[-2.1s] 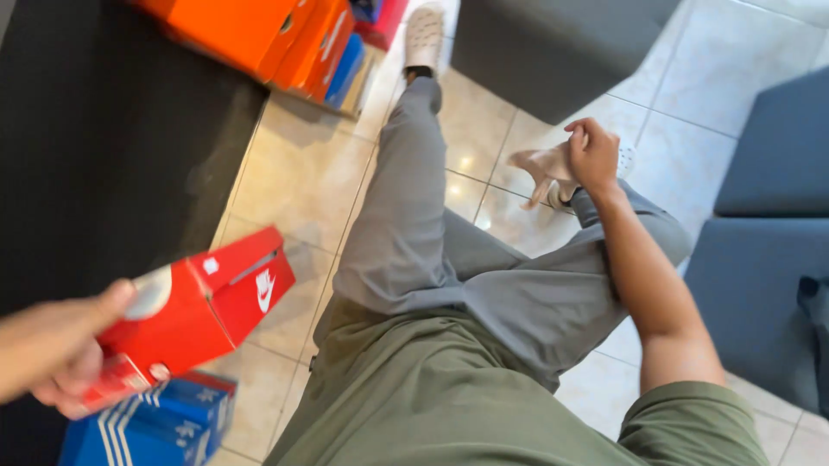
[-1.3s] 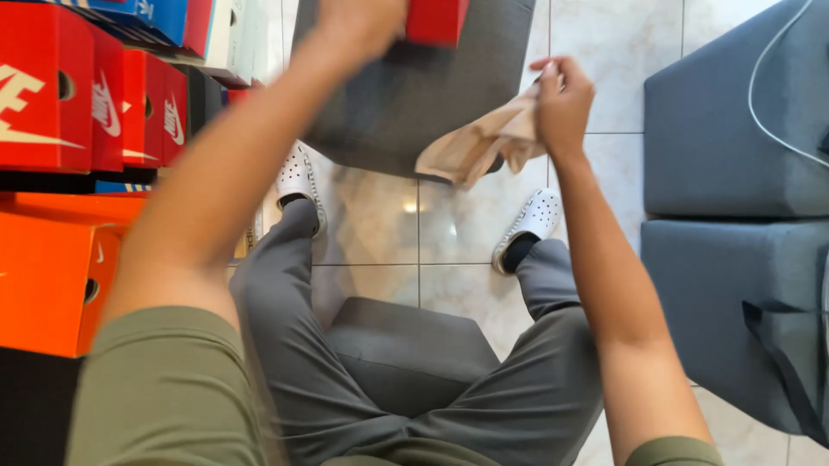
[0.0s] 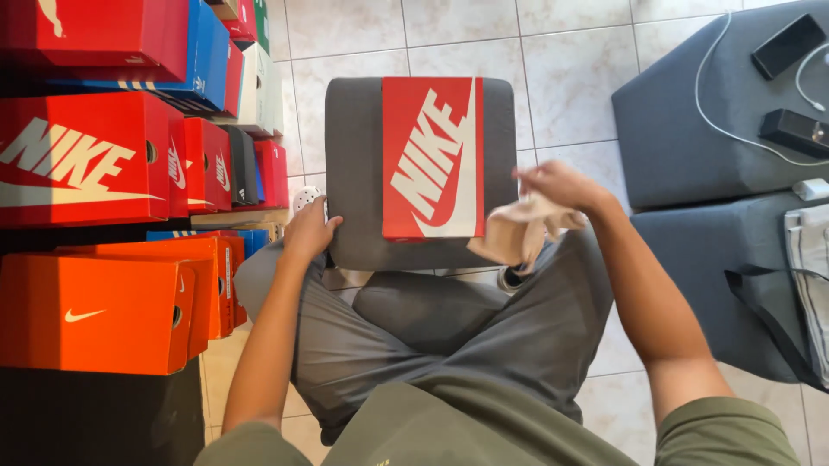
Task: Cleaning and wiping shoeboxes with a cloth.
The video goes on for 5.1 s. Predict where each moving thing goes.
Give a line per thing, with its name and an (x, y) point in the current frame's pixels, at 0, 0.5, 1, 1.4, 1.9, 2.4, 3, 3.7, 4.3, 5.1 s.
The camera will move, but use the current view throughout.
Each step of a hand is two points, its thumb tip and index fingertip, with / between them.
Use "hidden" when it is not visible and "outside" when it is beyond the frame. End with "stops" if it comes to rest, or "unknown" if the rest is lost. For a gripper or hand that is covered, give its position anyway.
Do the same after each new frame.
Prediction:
red Nike shoebox: (433, 158) (433, 158) (433, 158) (433, 158) (433, 158) (433, 158) (433, 158) (433, 158) (433, 158) (410, 161)
beige cloth: (521, 230) (451, 180) (464, 174) (449, 209) (430, 221) (425, 182) (396, 119) (394, 175) (403, 196) (458, 206)
dark gray ottoman: (420, 173) (414, 212) (414, 212) (401, 194) (406, 190) (394, 181) stops
left hand: (341, 220)/(324, 202) (380, 234)/(384, 215) (359, 210)/(371, 202) (340, 178)/(312, 144) (341, 180)/(328, 149) (348, 196)/(344, 167) (375, 210)/(372, 190) (358, 218)/(363, 204) (371, 216)/(365, 191) (375, 220)/(362, 186)
right hand: (520, 167)/(522, 188) (391, 228)/(374, 194) (426, 186)/(426, 158) (431, 223)/(436, 200) (393, 261)/(402, 216) (390, 214)/(382, 173) (375, 162)/(365, 126) (370, 186)/(359, 144) (369, 211)/(355, 174) (446, 159)/(452, 154)

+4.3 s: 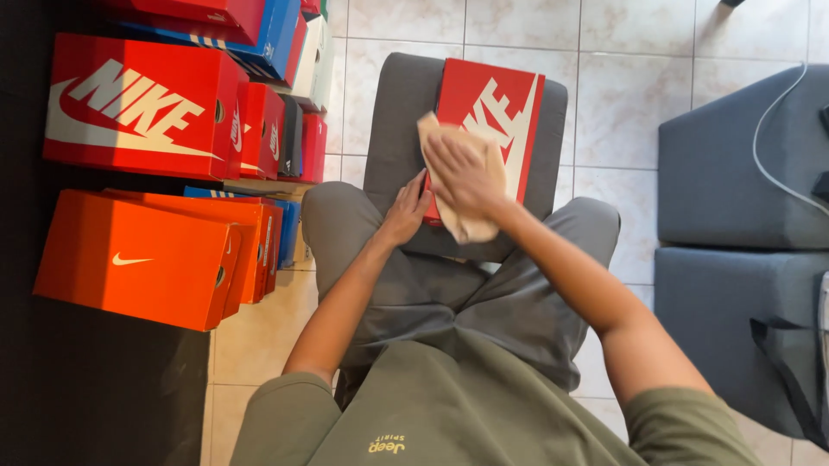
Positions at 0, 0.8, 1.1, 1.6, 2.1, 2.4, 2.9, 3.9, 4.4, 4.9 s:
red Nike shoebox: (482, 145) (479, 144) (475, 148) (483, 143) (481, 158) (460, 191) (469, 187) (438, 204) (436, 198) (443, 200)
beige cloth: (466, 179) (513, 200) (523, 134) (468, 202) (519, 138) (516, 222) (428, 215) (450, 243) (449, 199) (450, 209)
left hand: (429, 194)/(425, 169) (434, 197)/(427, 162) (433, 198)/(426, 162) (415, 189)/(423, 171) (429, 233)/(418, 216) (409, 196)/(377, 180) (378, 197)/(372, 180) (405, 193)/(374, 168) (403, 188)/(373, 164) (409, 191)/(381, 164)
right hand: (430, 188)/(423, 149) (512, 150)/(516, 147) (513, 89)/(516, 96) (425, 199)/(422, 161) (502, 84)/(515, 100) (537, 170)/(539, 186) (399, 169)/(398, 139) (455, 189)/(488, 162) (458, 152)/(461, 146) (456, 158)/(483, 124)

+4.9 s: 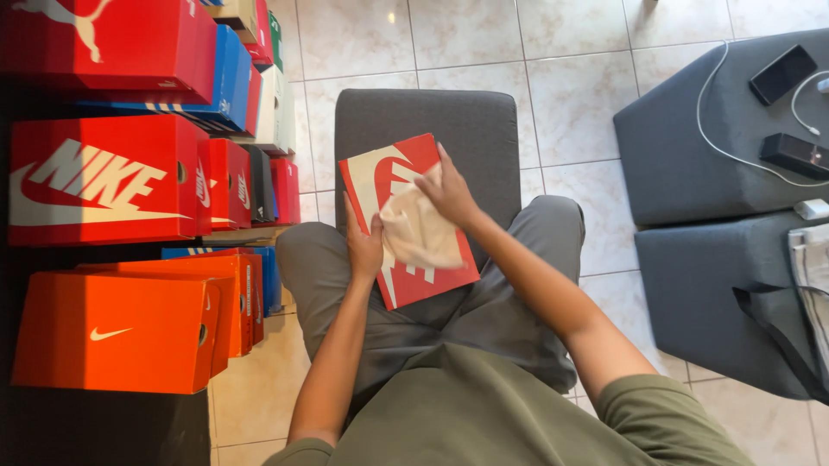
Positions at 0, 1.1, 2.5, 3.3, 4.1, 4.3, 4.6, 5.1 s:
red Nike shoebox: (409, 220) (405, 220) (411, 217) (414, 218) (415, 212) (418, 205) (412, 215) (417, 219)
beige cloth: (420, 227) (423, 253) (397, 194) (411, 238) (409, 181) (385, 202) (455, 254) (434, 186)
left hand: (377, 216)/(346, 193) (355, 225)/(352, 207) (360, 223)/(361, 212) (359, 225)/(362, 216) (363, 221)/(366, 213) (364, 219)/(368, 210) (380, 220)/(358, 200) (385, 221)/(358, 198)
right hand: (417, 178)/(439, 141) (397, 210)/(399, 176) (378, 205)/(375, 167) (390, 229)/(377, 197) (390, 185)/(391, 143) (370, 215)/(361, 173) (446, 229)/(453, 211) (426, 162)/(429, 164)

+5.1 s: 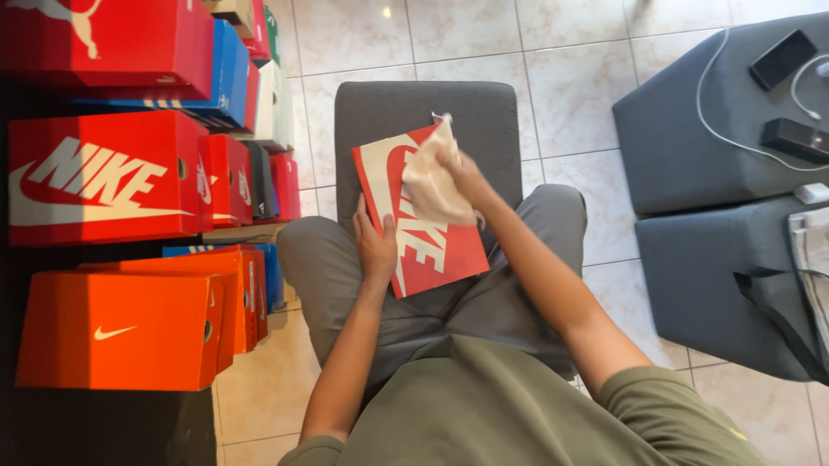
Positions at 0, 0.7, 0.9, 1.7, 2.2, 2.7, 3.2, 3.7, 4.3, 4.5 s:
red Nike shoebox: (420, 211) (429, 205) (420, 205) (431, 201) (431, 203) (426, 202) (438, 200) (441, 212) stops
beige cloth: (437, 179) (388, 170) (395, 157) (473, 164) (489, 239) (474, 180) (398, 214) (485, 191) (466, 162) (422, 169)
left hand: (389, 215)/(361, 193) (392, 296)/(413, 297) (401, 292)/(416, 288) (382, 208)/(350, 187) (378, 207)/(355, 187) (374, 202)/(350, 184) (353, 205)/(355, 190) (402, 265)/(405, 263) (411, 229)/(395, 202) (395, 226)/(394, 206)
right hand: (427, 154)/(431, 156) (364, 183)/(357, 147) (378, 132)/(398, 131) (470, 133)/(476, 139) (491, 206)/(501, 214) (481, 144)/(494, 152) (390, 235)/(383, 206) (486, 162)/(497, 167) (471, 135)/(482, 128) (418, 167)/(418, 129)

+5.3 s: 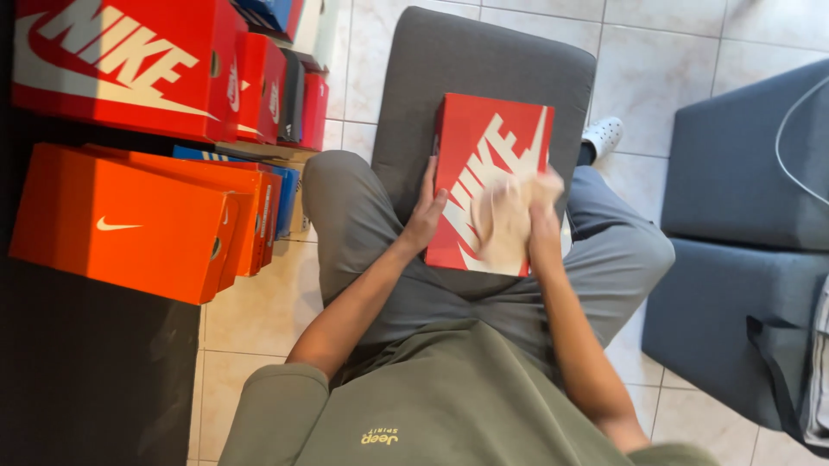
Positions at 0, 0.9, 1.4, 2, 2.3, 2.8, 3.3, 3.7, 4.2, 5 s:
red Nike shoebox: (490, 184) (457, 193) (451, 197) (452, 192) (452, 185) (452, 182) (446, 182) (455, 183) (454, 185) (446, 181)
beige cloth: (510, 215) (372, 200) (435, 158) (370, 222) (428, 217) (384, 200) (375, 121) (426, 232) (423, 117) (374, 133)
left hand: (443, 190)/(435, 159) (347, 217)/(343, 193) (338, 218)/(343, 195) (329, 217)/(338, 196) (332, 214)/(339, 191) (332, 208)/(339, 184) (330, 210)/(335, 186) (336, 208)/(343, 184) (339, 211)/(344, 184) (331, 209)/(336, 188)
right hand: (538, 202)/(540, 193) (367, 206)/(353, 178) (453, 127)/(440, 130) (363, 228)/(357, 219) (431, 205)/(436, 188) (366, 236)/(362, 233) (373, 145)/(362, 129) (429, 247)/(427, 232) (421, 131)/(415, 111) (355, 157)/(350, 145)

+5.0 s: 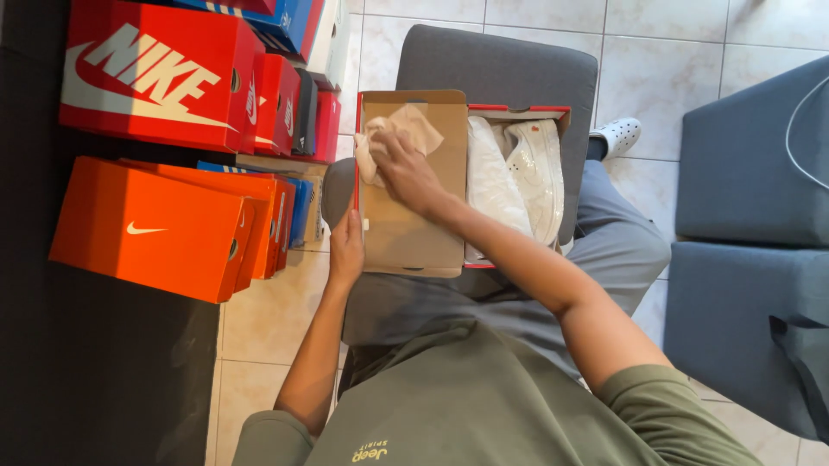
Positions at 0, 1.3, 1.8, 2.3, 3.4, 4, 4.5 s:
beige cloth: (395, 140) (394, 189) (467, 185) (432, 256) (478, 181) (395, 226) (398, 240)
right hand: (376, 162)/(371, 150) (383, 213)/(372, 209) (468, 204)/(456, 196) (426, 271)/(419, 269) (475, 213)/(472, 191) (393, 250)/(382, 238) (392, 258)/(391, 254)

